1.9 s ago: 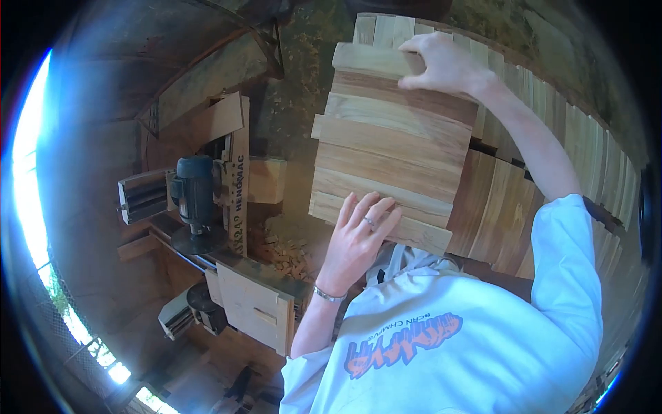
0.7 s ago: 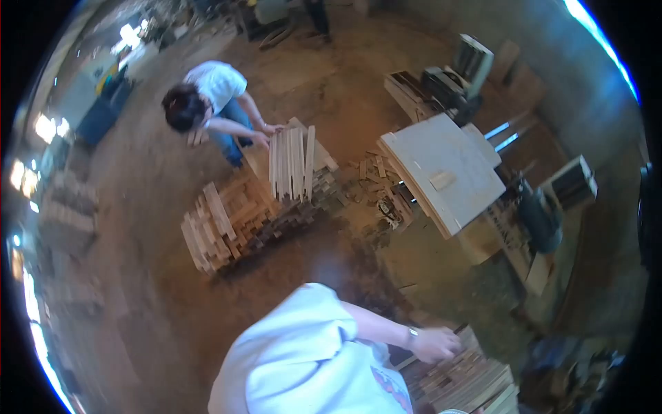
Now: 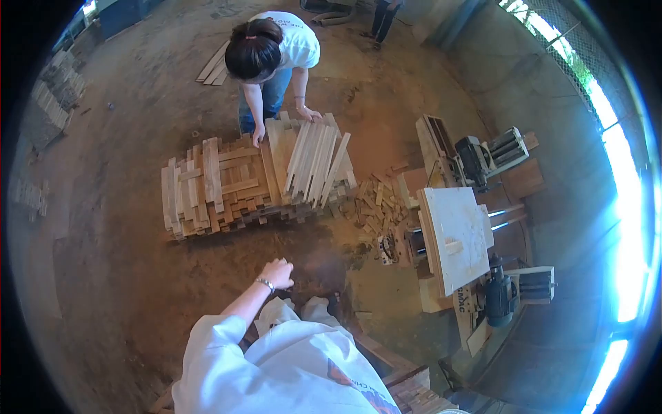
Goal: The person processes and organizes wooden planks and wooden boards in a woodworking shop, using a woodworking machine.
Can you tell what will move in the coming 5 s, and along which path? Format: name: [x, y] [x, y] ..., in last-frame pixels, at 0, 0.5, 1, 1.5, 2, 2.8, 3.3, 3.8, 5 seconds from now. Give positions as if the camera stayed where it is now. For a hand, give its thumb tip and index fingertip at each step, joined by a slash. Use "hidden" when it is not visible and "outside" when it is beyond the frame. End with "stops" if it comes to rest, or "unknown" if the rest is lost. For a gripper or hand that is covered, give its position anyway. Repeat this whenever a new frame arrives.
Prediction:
bundle of wooden planks: [306, 158] [306, 158] [306, 158] [306, 158] [306, 153] [297, 150] [297, 150] [297, 151] [290, 156]
left hand: [290, 283]/[288, 272] [316, 263]/[311, 254] [292, 225]/[282, 218] [310, 157]/[290, 142] [311, 154]/[297, 142] [307, 156]/[295, 144] [310, 156]/[295, 142] [308, 157]/[290, 137] [304, 162]/[285, 143]
right hand: [478, 405]/[484, 409] [372, 269]/[378, 256] [342, 204]/[344, 196] [332, 167]/[342, 170] [323, 156]/[341, 149] [314, 150]/[321, 136] stops

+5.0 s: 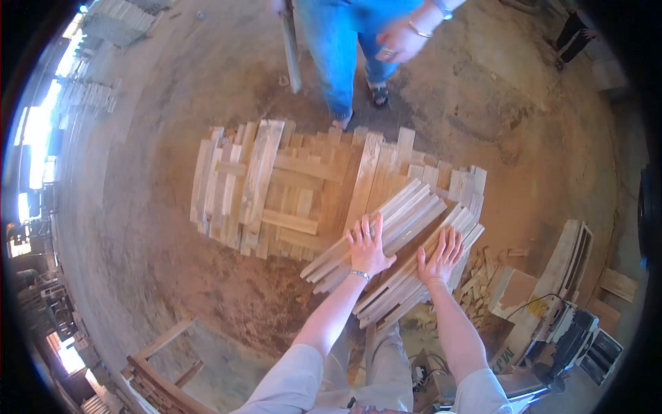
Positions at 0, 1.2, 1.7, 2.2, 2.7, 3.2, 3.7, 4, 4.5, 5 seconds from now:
bundle of wooden planks: [378, 230] [306, 329] [329, 345] [323, 339] [328, 354] [334, 350] [383, 383] [460, 398] [478, 392] [460, 392]
left hand: [392, 257]/[378, 213] outside/[281, 393] outside/[338, 402] [309, 410]/[335, 403] outside/[359, 410] [327, 413]/[362, 401] outside outside outside outside
right hand: [420, 248]/[446, 228] [405, 376]/[391, 349] [387, 410]/[398, 388] [383, 406]/[415, 376] outside/[406, 397] [404, 405]/[401, 396] outside unknown

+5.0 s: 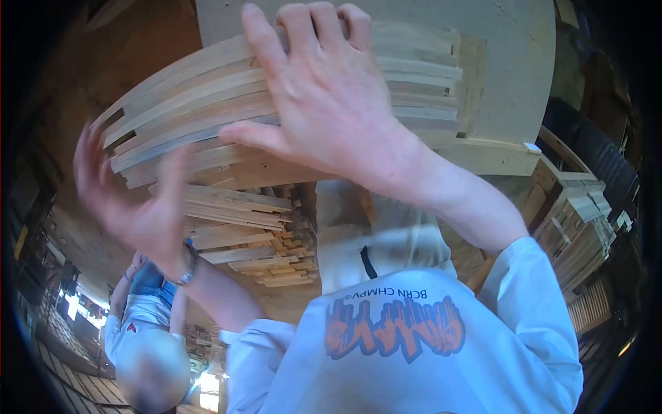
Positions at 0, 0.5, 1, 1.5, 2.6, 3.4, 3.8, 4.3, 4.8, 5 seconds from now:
bundle of wooden planks: [284, 98] [285, 99] [225, 116] [247, 102] [258, 97] [261, 97] [251, 96] [244, 95] [223, 95] [204, 102]
left hand: [166, 136]/[91, 128] [168, 154]/[184, 129] [146, 161]/[147, 152] [126, 159]/[111, 154] [140, 145]/[129, 137] [111, 148]/[108, 141] [107, 139]/[107, 132] [138, 116]/[131, 111] [144, 112]/[132, 103] [119, 134]/[102, 106]
right hand: [237, 134]/[255, 10] [222, 132]/[213, 39] [264, 165]/[255, 50] [285, 165]/[278, 50] [304, 168]/[289, 52] unknown

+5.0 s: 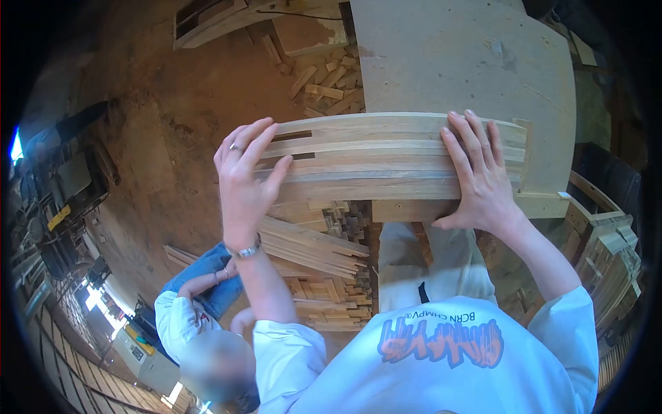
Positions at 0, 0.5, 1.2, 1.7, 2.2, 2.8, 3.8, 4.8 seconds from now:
bundle of wooden planks: [385, 157] [377, 161] [376, 155] [376, 83] outside outside outside outside
short wooden offcut: hidden hidden hidden hidden hidden outside [153, 11] hidden
left hand: [284, 157]/[275, 126] [263, 158]/[262, 129] [255, 136]/[259, 122] [245, 72]/[246, 72] outside unknown

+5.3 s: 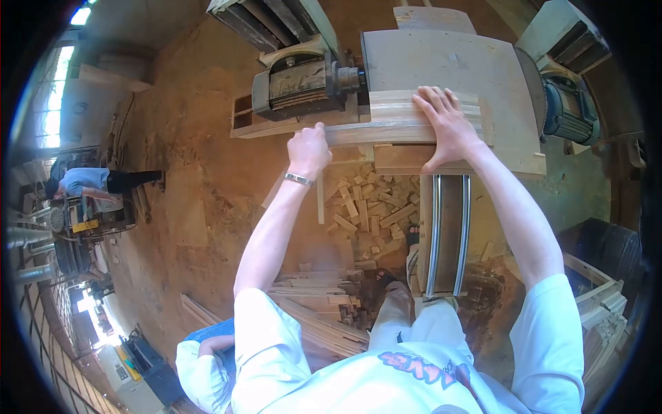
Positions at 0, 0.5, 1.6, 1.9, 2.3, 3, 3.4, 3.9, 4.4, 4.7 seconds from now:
bundle of wooden planks: [409, 118] [404, 77] [384, 182] [392, 230] [498, 346] [508, 391] [578, 344] [577, 304] [589, 277] [589, 277]
bunch of short wooden offcuts: hidden [338, 86] [317, 341] [298, 379] [533, 411] hidden hidden hidden hidden hidden
left hand: [320, 146]/[318, 133] [317, 95]/[319, 81] [312, 350]/[300, 343] [308, 388]/[286, 382] [545, 412]/[557, 412] unknown
right hand: [428, 164]/[417, 93] [423, 108]/[406, 45] [423, 270]/[423, 221] [443, 373]/[480, 337] outside/[530, 403] outside/[548, 408] unknown

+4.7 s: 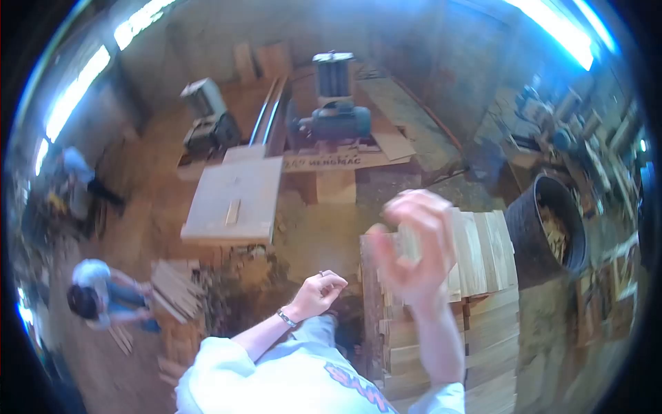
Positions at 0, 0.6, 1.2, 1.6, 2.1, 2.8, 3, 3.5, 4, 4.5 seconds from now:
left hand: [340, 289]/[345, 285] [172, 343]/[171, 339] [158, 354]/[158, 353] [147, 306]/[146, 306] [140, 309]/[138, 309] [141, 285]/[141, 286] [139, 292]/[138, 293] [140, 302]/[139, 303] [128, 302]/[127, 303] [129, 306]/[128, 307]
right hand: [379, 226]/[393, 212] [83, 375]/[93, 385] [73, 342]/[81, 352] [71, 272]/[76, 281] [58, 256]/[63, 264] [109, 248]/[111, 249] [180, 236]/[187, 231] [179, 239]/[187, 234] stops

